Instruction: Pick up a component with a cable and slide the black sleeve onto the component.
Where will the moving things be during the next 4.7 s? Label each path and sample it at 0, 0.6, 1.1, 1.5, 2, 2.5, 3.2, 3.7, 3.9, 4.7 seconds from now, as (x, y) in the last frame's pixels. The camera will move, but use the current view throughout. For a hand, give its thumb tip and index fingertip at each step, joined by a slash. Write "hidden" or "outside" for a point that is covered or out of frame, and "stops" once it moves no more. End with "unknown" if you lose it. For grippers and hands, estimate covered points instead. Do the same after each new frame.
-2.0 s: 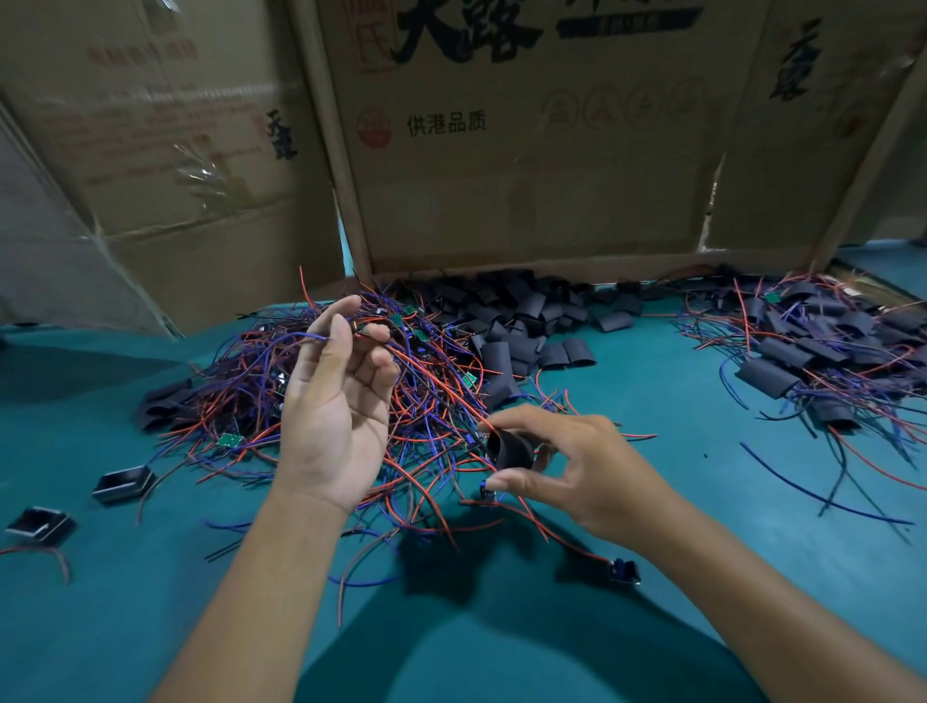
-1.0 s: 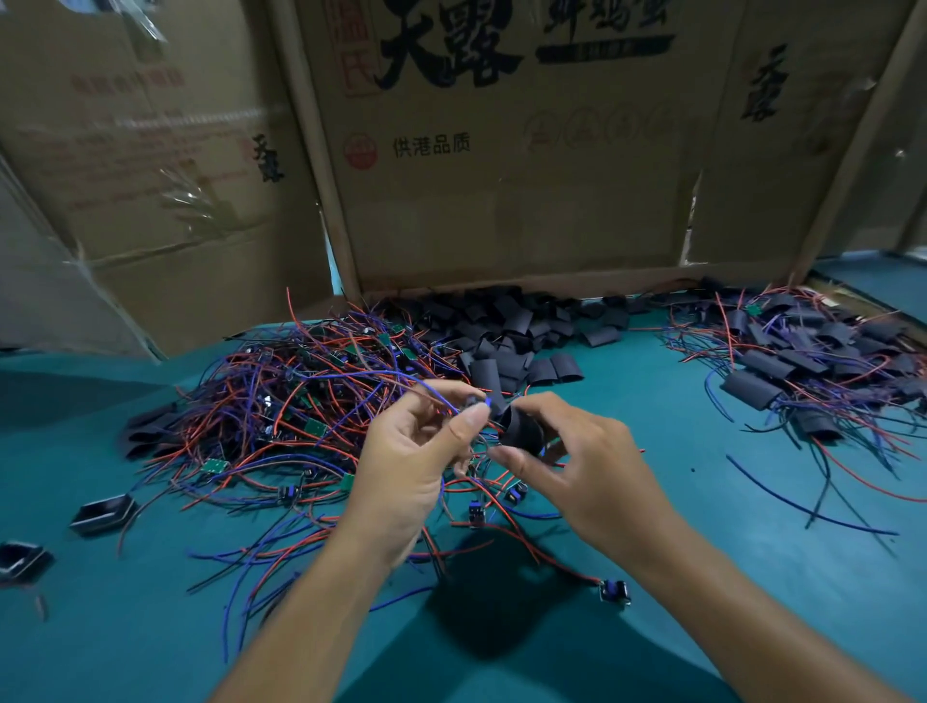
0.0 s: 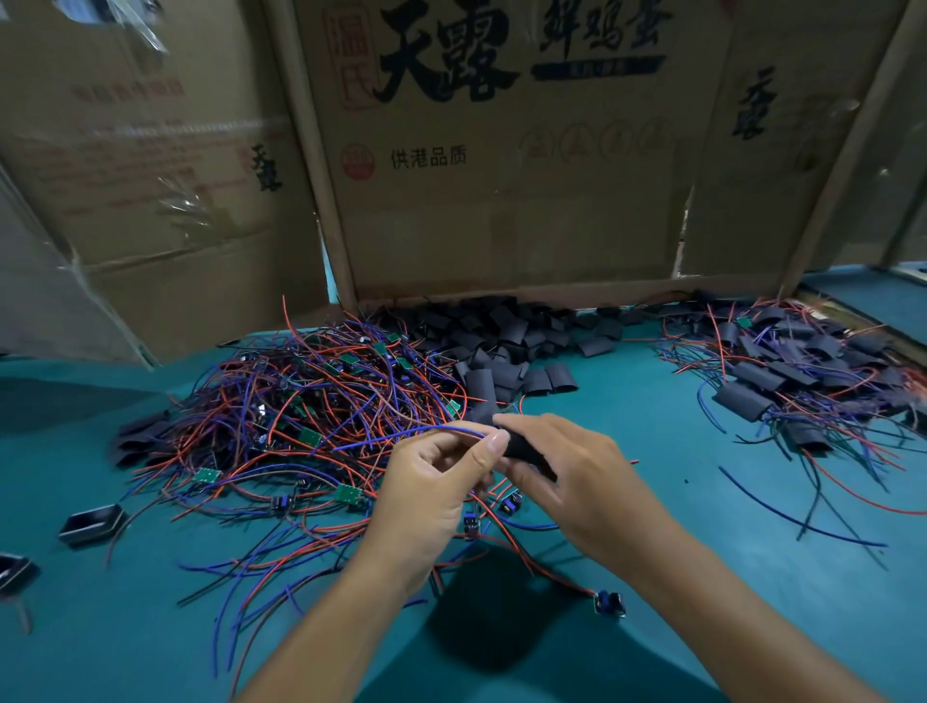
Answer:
small circuit board with wires: (348, 494) (348, 494) (348, 494) (348, 494) (348, 494) (346, 494) (365, 374) (299, 362) (313, 365) (349, 367)
black sleeve: hidden hidden hidden (499, 384) (495, 465) (520, 457) (538, 439) (452, 509) (448, 509) (453, 493)
left hand: (502, 436)/(508, 439) (491, 424)/(496, 435) (396, 409)/(394, 448) (396, 419)/(393, 456) (515, 493)/(498, 441) (348, 506)/(345, 493) (362, 379)/(370, 389) (306, 366)/(330, 369) (319, 365)/(343, 367) (347, 368)/(374, 369)
right hand: (499, 462)/(491, 421) (521, 446)/(527, 443) (590, 346)/(590, 342) (495, 380)/(508, 366) (487, 452)/(504, 469) (513, 452)/(507, 453) (515, 461)/(519, 443) (445, 546)/(449, 531) (438, 552)/(435, 519) (434, 529)/(442, 514)

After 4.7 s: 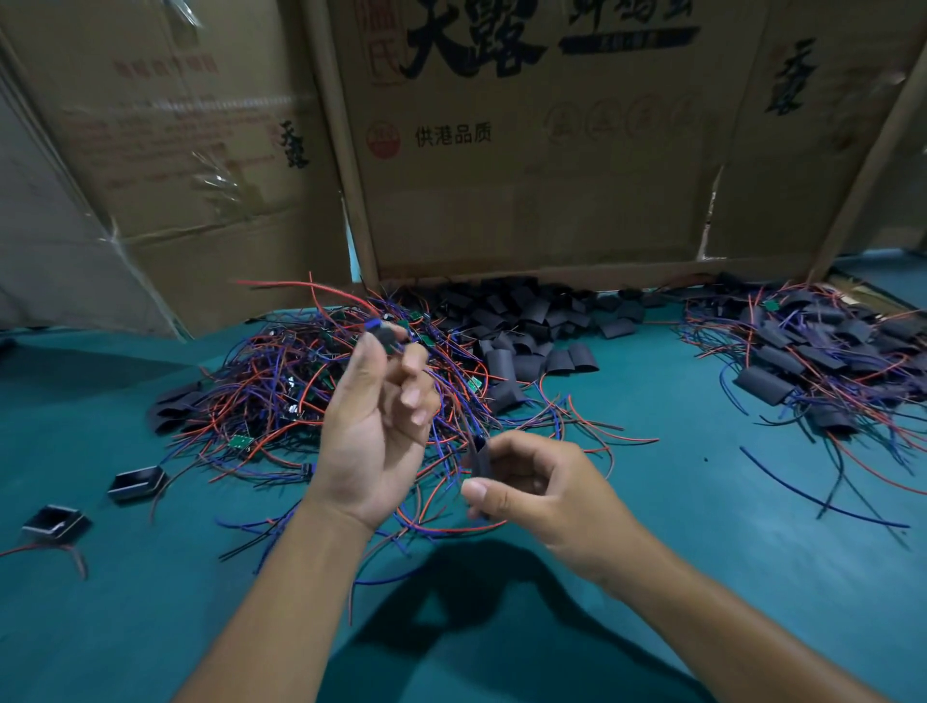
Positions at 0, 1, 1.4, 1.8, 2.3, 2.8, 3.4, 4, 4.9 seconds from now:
small circuit board with wires: (384, 335) (503, 406) (501, 403) (518, 409) (522, 420) (535, 437) hidden hidden hidden
black sleeve: (479, 458) (543, 416) (543, 419) (549, 420) (543, 437) (544, 449) hidden hidden hidden
left hand: (379, 337)/(405, 338) (516, 415)/(503, 408) (513, 416)/(502, 405) (508, 413)/(512, 409) (525, 416)/(524, 429) (537, 442)/(542, 444) (455, 408)/(452, 424) (497, 442)/(494, 387) (543, 443)/(505, 414)
right hand: (462, 491)/(469, 478) (522, 439)/(523, 397) (520, 444)/(519, 405) (522, 439)/(522, 396) (525, 448)/(511, 413) (528, 442)/(535, 434) (620, 328)/(637, 326) (515, 407)/(541, 417) (527, 438)/(541, 446)

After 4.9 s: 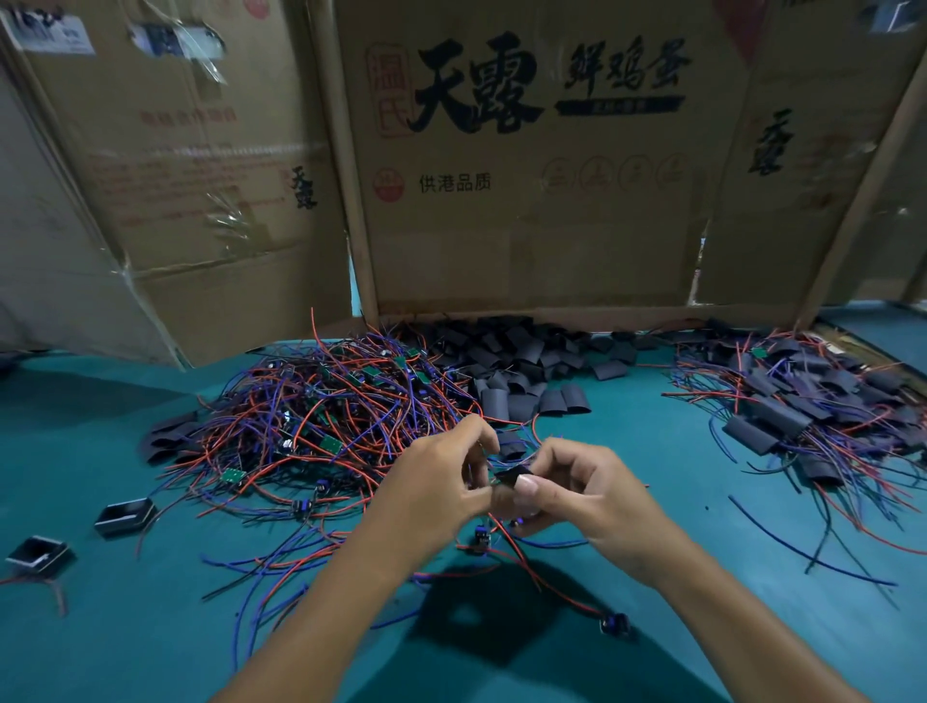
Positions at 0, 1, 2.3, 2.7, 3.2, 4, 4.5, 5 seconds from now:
small circuit board with wires: hidden (378, 277) (372, 373) (377, 374) (393, 379) (499, 433) (492, 450) (467, 420)
black sleeve: (510, 473) (555, 439) (498, 504) (516, 483) (524, 482) (547, 663) (536, 661) (620, 575)
left hand: (531, 489)/(495, 458) (400, 277)/(394, 280) (359, 366)/(378, 379) (365, 369)/(385, 376) (378, 369)/(398, 382) (493, 417)/(514, 418) (485, 435)/(501, 438) (452, 406)/(475, 411)
right hand: (516, 484)/(530, 492) (547, 447)/(547, 432) (502, 497)/(462, 490) (524, 469)/(473, 467) (534, 467)/(479, 476) (522, 505)/(499, 502) (488, 688)/(576, 641) (591, 570)/(588, 584)

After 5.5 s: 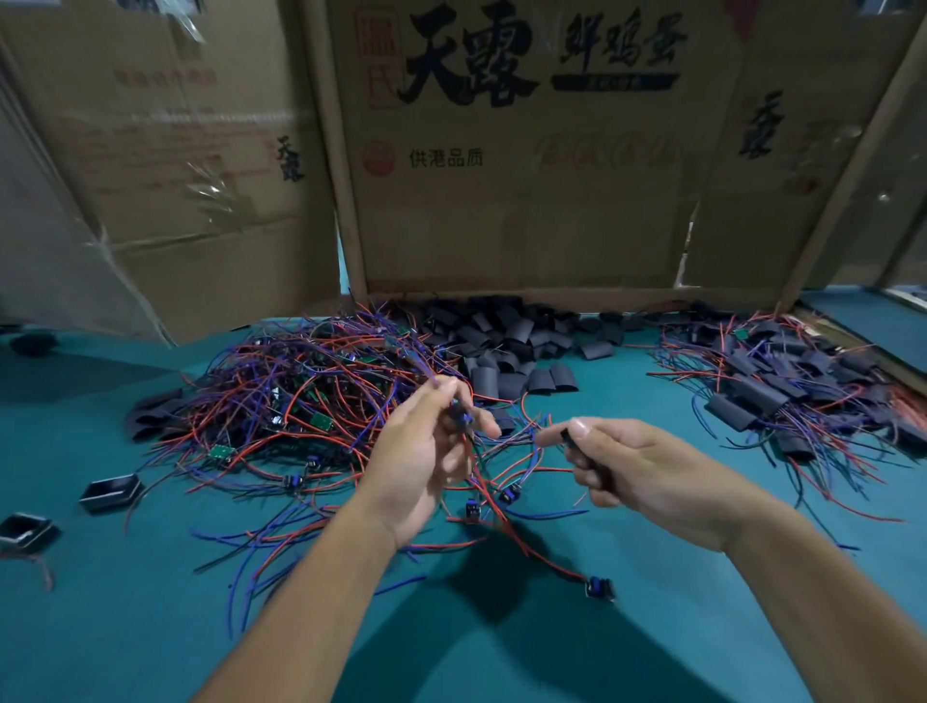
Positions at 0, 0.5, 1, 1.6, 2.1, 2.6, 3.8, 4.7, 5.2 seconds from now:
small circuit board with wires: (458, 415) hidden hidden (524, 476) hidden hidden (530, 495) (525, 439) (522, 424)
black sleeve: (587, 454) (530, 397) (559, 395) (570, 396) (610, 374) (561, 401) (588, 414) (546, 434) (540, 427)
left hand: (454, 381)/(469, 407) (525, 422)/(506, 460) (520, 408)/(525, 425) (517, 387)/(556, 397) (553, 410)/(563, 446) (537, 413)/(548, 422) (543, 527)/(519, 511) (530, 448)/(517, 436) (527, 436)/(523, 432)
right hand: (570, 425)/(536, 443) (516, 397)/(495, 408) (555, 377)/(528, 387) (550, 389)/(528, 397) (624, 350)/(600, 359) (558, 383)/(537, 382) (581, 393)/(564, 397) (551, 415)/(514, 428) (542, 404)/(534, 412)

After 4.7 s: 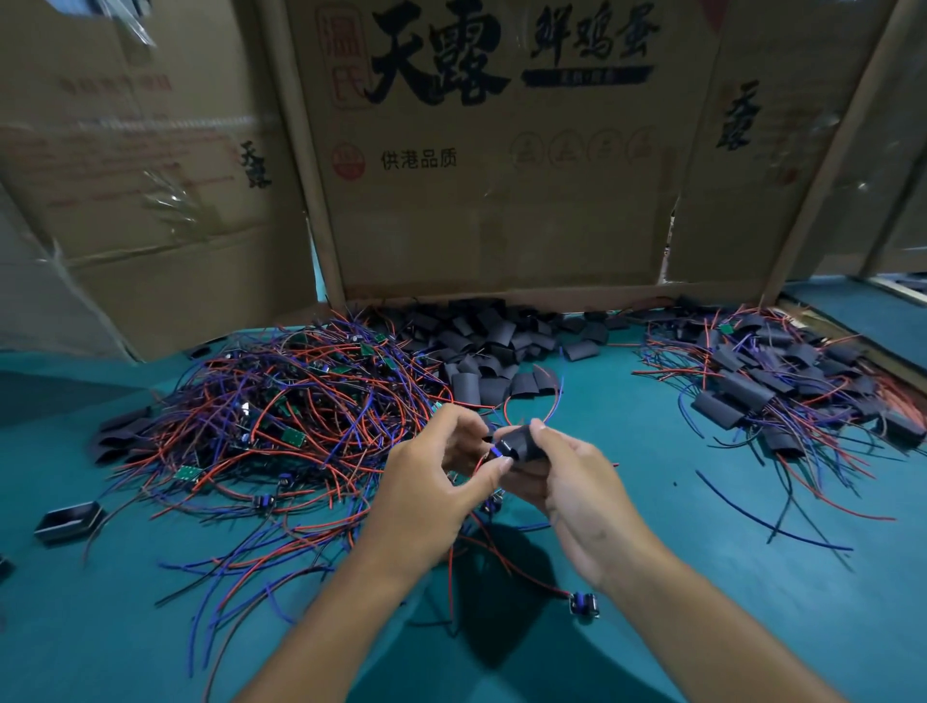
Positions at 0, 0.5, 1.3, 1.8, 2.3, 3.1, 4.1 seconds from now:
small circuit board with wires: (500, 451) (496, 435) (491, 425) (509, 432) (533, 426) hidden hidden
black sleeve: (523, 444) (515, 436) (507, 431) (516, 432) (538, 426) hidden hidden
black sleeve: hidden hidden hidden hidden hidden (525, 383) (516, 417)
left hand: (506, 459)/(491, 447) (501, 447)/(497, 443) (491, 439)/(496, 433) (495, 450)/(508, 432) (525, 465)/(534, 425) (437, 439)/(432, 459) (475, 476)/(469, 448)
right hand: (528, 423)/(491, 438) (517, 412)/(510, 420) (515, 426)/(498, 421) (516, 424)/(499, 416) (538, 415)/(514, 417) (529, 401)/(520, 357) (501, 433)/(510, 408)

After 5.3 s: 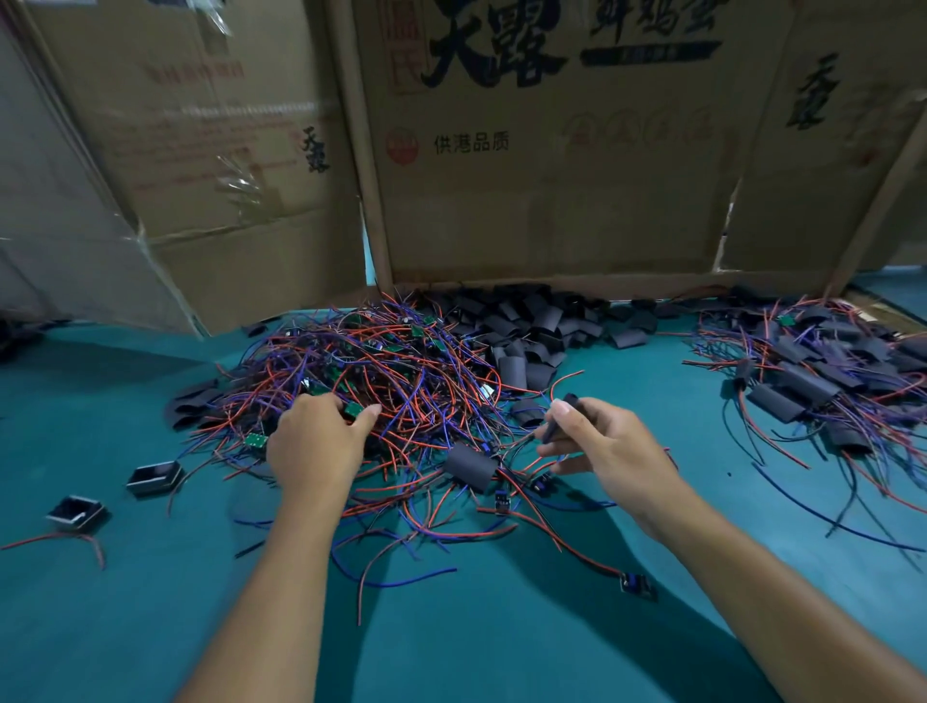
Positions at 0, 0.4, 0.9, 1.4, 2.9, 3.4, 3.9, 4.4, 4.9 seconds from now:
small circuit board with wires: (350, 410) (353, 364) (391, 331) (443, 353) hidden hidden hidden (501, 495) (518, 471)
black sleeve: (558, 420) (564, 415) (573, 407) (577, 396) (579, 391) (650, 337) (625, 355) (543, 412) (551, 423)
left hand: (375, 400)/(340, 415) (369, 355)/(350, 374) (385, 338)/(407, 335) (432, 360)/(455, 352) (551, 416)/(559, 411) (535, 390)/(549, 408) (541, 398)/(557, 420) (493, 396)/(507, 395) (524, 408)/(533, 420)
right hand: (553, 405)/(545, 428) (561, 398)/(549, 420) (573, 388)/(557, 416) (586, 382)/(560, 393) (588, 377)/(543, 375) (682, 331)/(633, 312) (654, 351)/(590, 338) (548, 405)/(520, 400) (558, 428)/(537, 422)

